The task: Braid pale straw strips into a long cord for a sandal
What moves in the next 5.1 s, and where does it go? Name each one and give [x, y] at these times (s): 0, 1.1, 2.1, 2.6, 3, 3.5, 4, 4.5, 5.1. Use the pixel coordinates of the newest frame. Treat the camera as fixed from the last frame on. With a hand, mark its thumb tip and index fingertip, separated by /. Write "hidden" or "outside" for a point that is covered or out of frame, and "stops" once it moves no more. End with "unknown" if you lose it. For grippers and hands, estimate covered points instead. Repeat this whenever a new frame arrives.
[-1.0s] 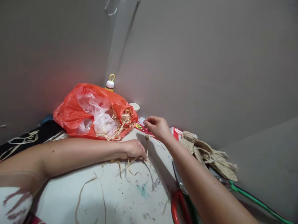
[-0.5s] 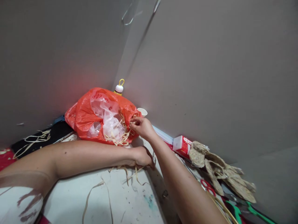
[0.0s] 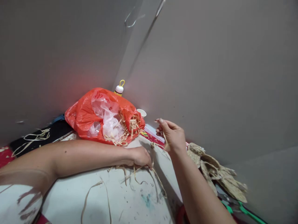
loose pale straw strip: hidden [134, 122] [192, 128] [201, 152] [194, 203] [177, 214] [180, 209] [169, 205] [167, 202]
right hand: [159, 119]/[156, 121] [132, 121]/[133, 120] [182, 137]/[181, 134] [208, 184]/[204, 177] [200, 178]/[202, 173] [169, 177]/[166, 172] [162, 170]/[163, 169] [159, 168]/[163, 167] [160, 165]/[160, 164]

